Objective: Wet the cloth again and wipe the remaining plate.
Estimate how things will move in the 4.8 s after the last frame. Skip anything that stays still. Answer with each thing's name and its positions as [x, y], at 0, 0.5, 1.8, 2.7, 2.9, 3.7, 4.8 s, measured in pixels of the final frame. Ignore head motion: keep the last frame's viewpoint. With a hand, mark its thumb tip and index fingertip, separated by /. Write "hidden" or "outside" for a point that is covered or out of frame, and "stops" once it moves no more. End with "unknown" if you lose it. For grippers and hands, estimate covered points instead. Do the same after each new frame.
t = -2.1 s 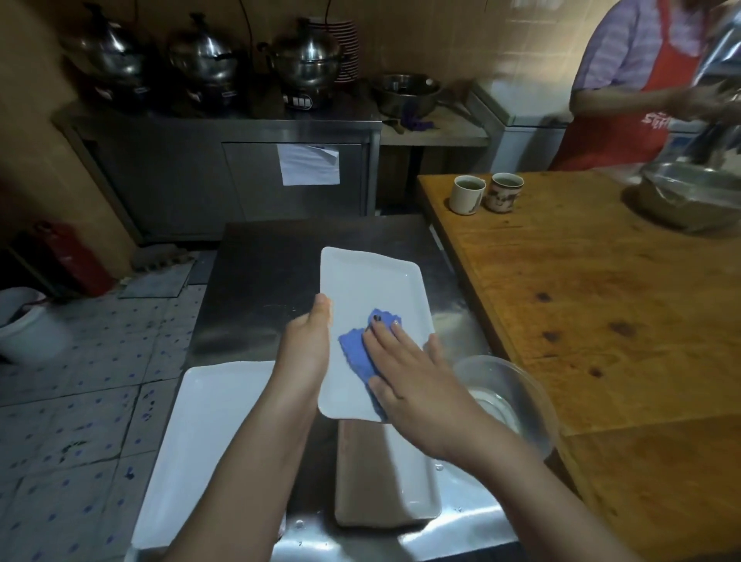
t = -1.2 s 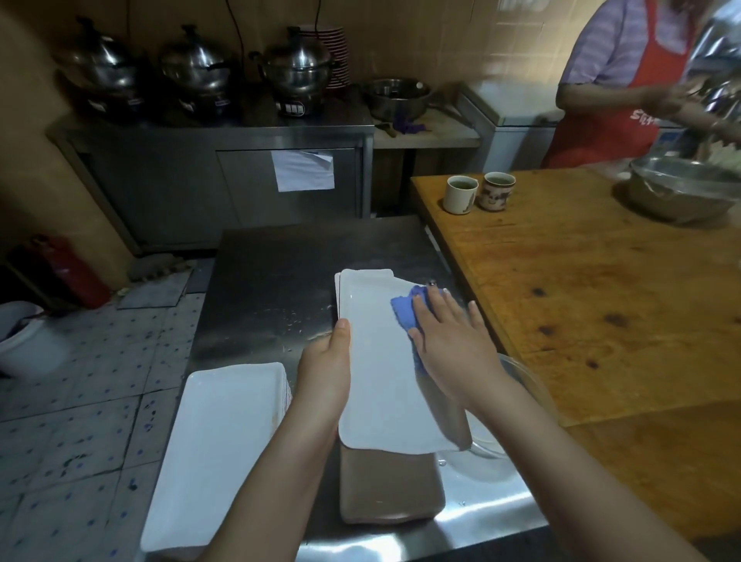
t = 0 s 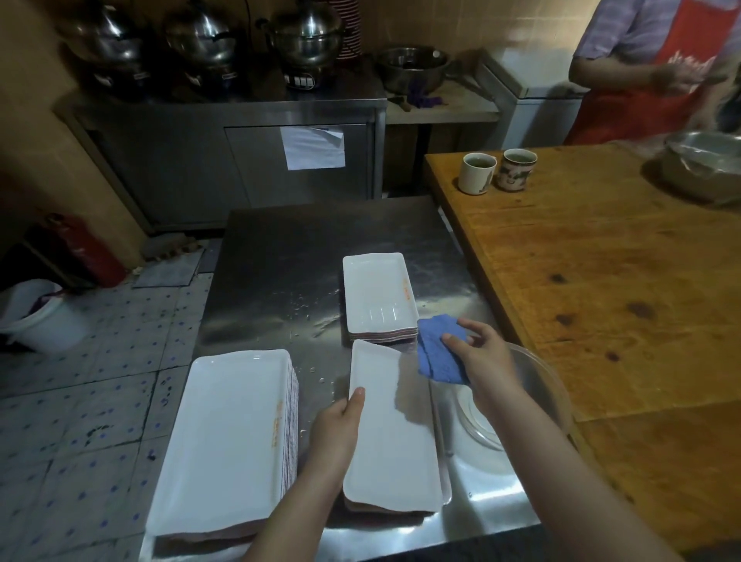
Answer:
blue cloth: [441, 349] [430, 360] [405, 304] [409, 277] [411, 271] [426, 351] [450, 372]
white rectangular plate: [393, 424] [397, 424] [397, 458] stops
white rectangular plate: [380, 293] [380, 293] [376, 288] [355, 271] [363, 267] [428, 359] [446, 387]
left hand: [366, 385]/[371, 416] [354, 401]/[355, 403] [361, 288]/[345, 295] [324, 274]/[322, 273] [329, 266]/[326, 266] [374, 329]/[386, 327] [369, 351]/[402, 361]
right hand: [441, 332]/[453, 319] [429, 344]/[441, 331] [404, 289]/[419, 280] [411, 261]/[419, 247] [415, 255]/[421, 239] [429, 339]/[428, 306] [451, 389]/[436, 336]

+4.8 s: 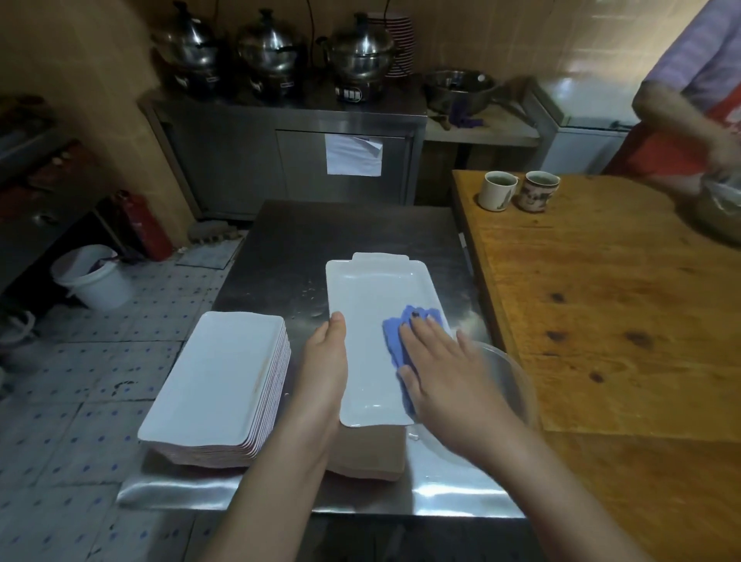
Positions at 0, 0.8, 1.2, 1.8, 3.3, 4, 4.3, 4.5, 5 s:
blue cloth: [406, 342] [426, 307] [423, 310] [395, 322] [430, 299] [390, 277] [416, 305] [388, 320] [394, 334]
white rectangular plate: [388, 341] [420, 359] [417, 349] [433, 349] [416, 321] [427, 325] [404, 314] [420, 319] [413, 322]
left hand: [338, 311]/[364, 324] [368, 327]/[393, 343] [367, 317]/[395, 333] [368, 315]/[393, 329] [359, 289]/[384, 306] [377, 295]/[401, 307] [355, 286]/[378, 304] [364, 289]/[386, 301] [360, 289]/[384, 307]
right hand: [403, 354]/[401, 311] [423, 314]/[425, 286] [416, 318]/[426, 287] [401, 321]/[390, 290] [437, 300]/[437, 267] [394, 286]/[389, 254] [421, 313]/[421, 283] [386, 332]/[383, 290] [395, 346]/[393, 311]

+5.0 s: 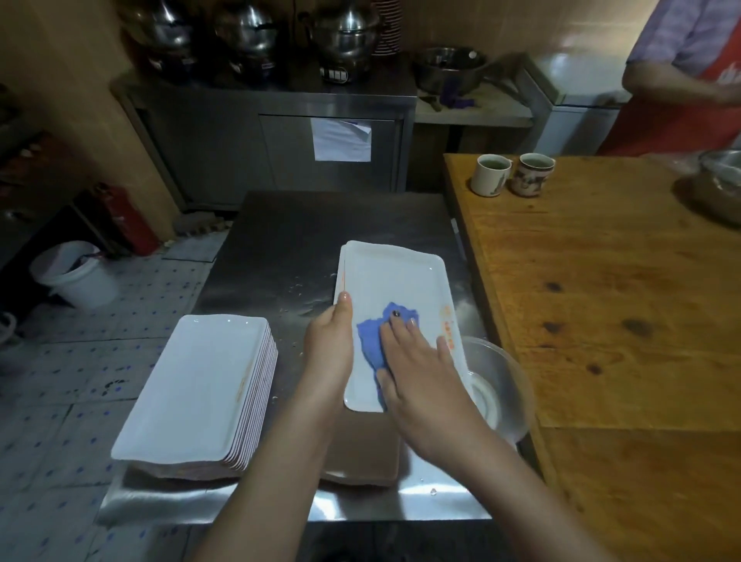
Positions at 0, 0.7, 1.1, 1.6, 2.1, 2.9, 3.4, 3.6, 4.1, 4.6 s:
blue cloth: [381, 338] [401, 301] [389, 325] [420, 301] [425, 363] [421, 368] [466, 364] [489, 353] stops
white rectangular plate: [401, 327] [406, 333] [385, 329] [373, 355] [350, 399] [356, 404] stops
left hand: [344, 290]/[370, 309] [351, 298]/[375, 323] [330, 294]/[360, 318] [317, 321]/[344, 344] [319, 369]/[326, 385] [325, 378]/[315, 383] [369, 333]/[365, 319] [400, 306]/[402, 292] [430, 302]/[437, 283] [427, 309]/[433, 290]
right hand: [382, 353]/[380, 312] [403, 313]/[405, 276] [394, 330]/[390, 295] [421, 312]/[437, 288] [420, 360]/[435, 330] [414, 359]/[433, 338] [445, 362]/[456, 347] [478, 353]/[474, 325] [479, 297]/[490, 328] [487, 312]/[483, 328]

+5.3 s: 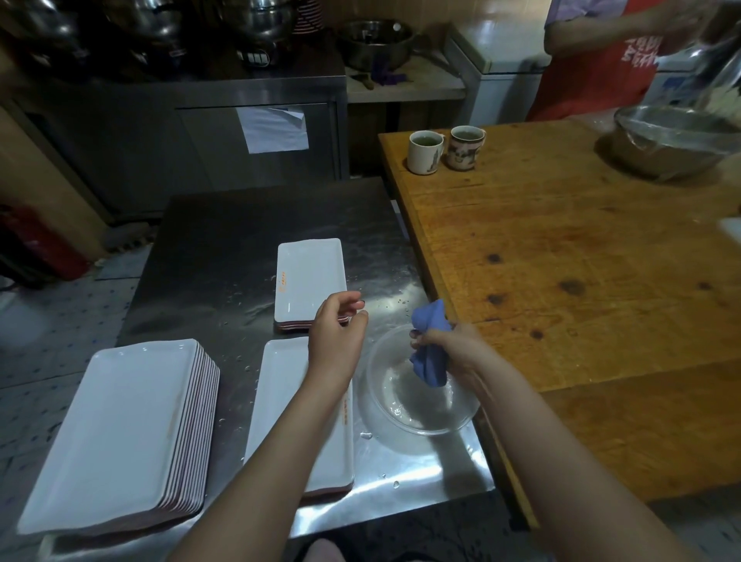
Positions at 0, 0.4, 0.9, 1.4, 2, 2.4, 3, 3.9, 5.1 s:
blue cloth: [431, 343] [437, 330] [436, 327] [437, 323] [438, 325] [372, 301] [331, 288] [331, 282] [303, 304]
white rectangular plate: [310, 279] [310, 279] [310, 279] [310, 279] [310, 279] [310, 279] [310, 279] [299, 275] [297, 299]
left hand: [361, 311]/[362, 294] [358, 313]/[360, 297] [351, 315]/[350, 294] [347, 317]/[348, 297] [341, 320]/[342, 301] [286, 295]/[287, 285] [285, 279]/[279, 287] [273, 270]/[271, 277] [253, 278]/[280, 286]
right hand: [414, 342]/[418, 335] [429, 308]/[428, 305] [437, 290]/[425, 319] [435, 293]/[430, 327] [429, 300]/[422, 309] [370, 274]/[364, 280] [324, 269]/[327, 283] [333, 264]/[329, 272] [289, 284]/[295, 259]

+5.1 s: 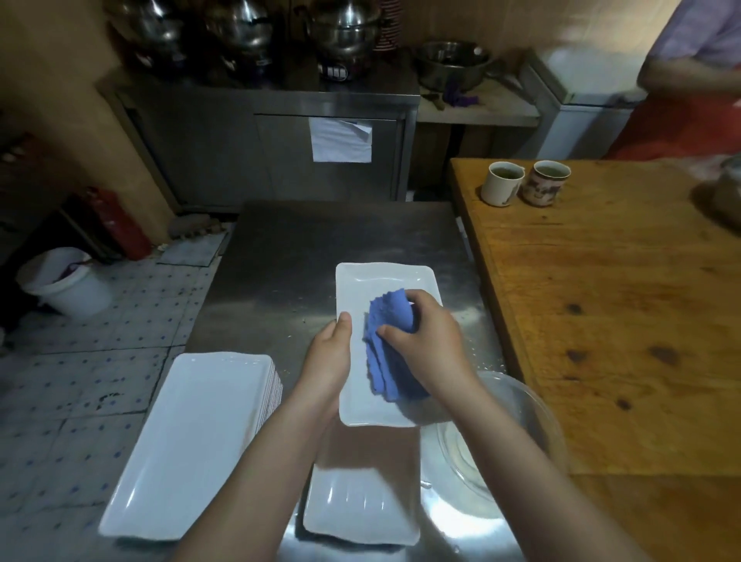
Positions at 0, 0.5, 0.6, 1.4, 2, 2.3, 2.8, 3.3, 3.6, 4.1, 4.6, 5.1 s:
blue cloth: [393, 345] [407, 403] [392, 414] [350, 402] [363, 325] [354, 395] [343, 338] [320, 384] [331, 435] [373, 372] [317, 361] [369, 329]
white rectangular plate: [393, 343] [413, 417] [420, 420] [333, 384] [348, 386] [335, 377] [368, 401] [356, 396] [331, 381] [349, 394] [366, 397] [342, 397]
left hand: [344, 310]/[368, 321] [347, 372]/[380, 387] [339, 368]/[376, 380] [271, 337]/[305, 364] [282, 329]/[309, 361] [281, 327]/[313, 357] [293, 343]/[323, 364] [287, 342]/[319, 368] [272, 332]/[300, 359] [286, 339]/[315, 367] [288, 341]/[322, 357] [277, 343]/[304, 373]
right hand: [380, 322]/[388, 297] [405, 395]/[407, 375] [385, 413]/[380, 375] [346, 404]/[349, 341] [361, 314]/[375, 274] [351, 385]/[358, 332] [339, 334]/[340, 290] [314, 382]/[312, 330] [335, 435]/[322, 381] [367, 368]/[371, 321] [308, 363]/[310, 312] [363, 328]/[373, 285]

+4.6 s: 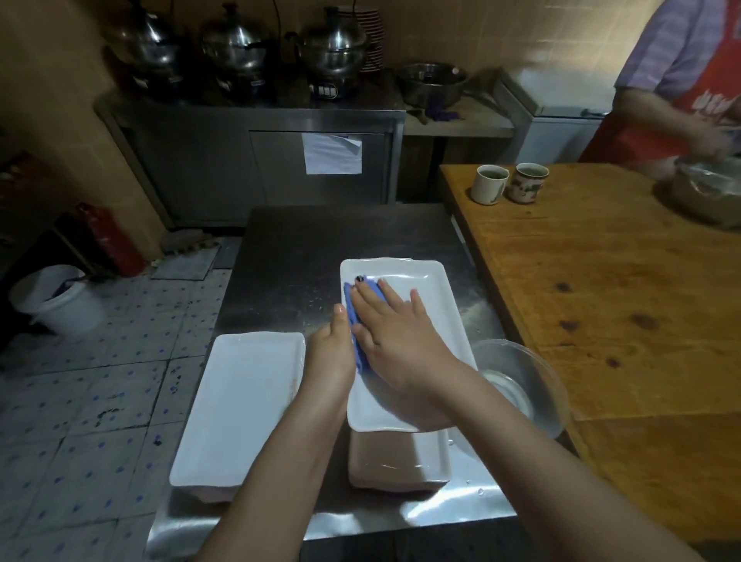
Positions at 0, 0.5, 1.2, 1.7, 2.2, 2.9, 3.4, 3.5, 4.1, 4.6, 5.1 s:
blue cloth: [360, 317] [399, 292] [403, 329] [410, 328] [416, 332] [457, 353] [453, 373] [454, 372] [449, 369] [424, 311] [410, 311]
white rectangular plate: [404, 344] [388, 341] [380, 328] [397, 349] [400, 345] [393, 401] [396, 404] [396, 406] stops
left hand: [337, 299]/[361, 317] [329, 301]/[353, 324] [326, 288]/[350, 312] [340, 302]/[363, 328] [343, 301]/[365, 323] [353, 356]/[369, 383] [369, 383]/[367, 385] [370, 384]/[365, 383] [372, 391]/[354, 378] [366, 303]/[354, 321] [371, 301]/[356, 302]
right hand: [354, 317]/[350, 278] [395, 290]/[399, 256] [406, 325]/[405, 286] [410, 325]/[409, 293] [414, 331]/[413, 298] [442, 339]/[464, 323] [453, 356]/[450, 348] [455, 357]/[453, 347] [447, 352]/[446, 340] [423, 299]/[427, 303] [408, 299]/[411, 303]

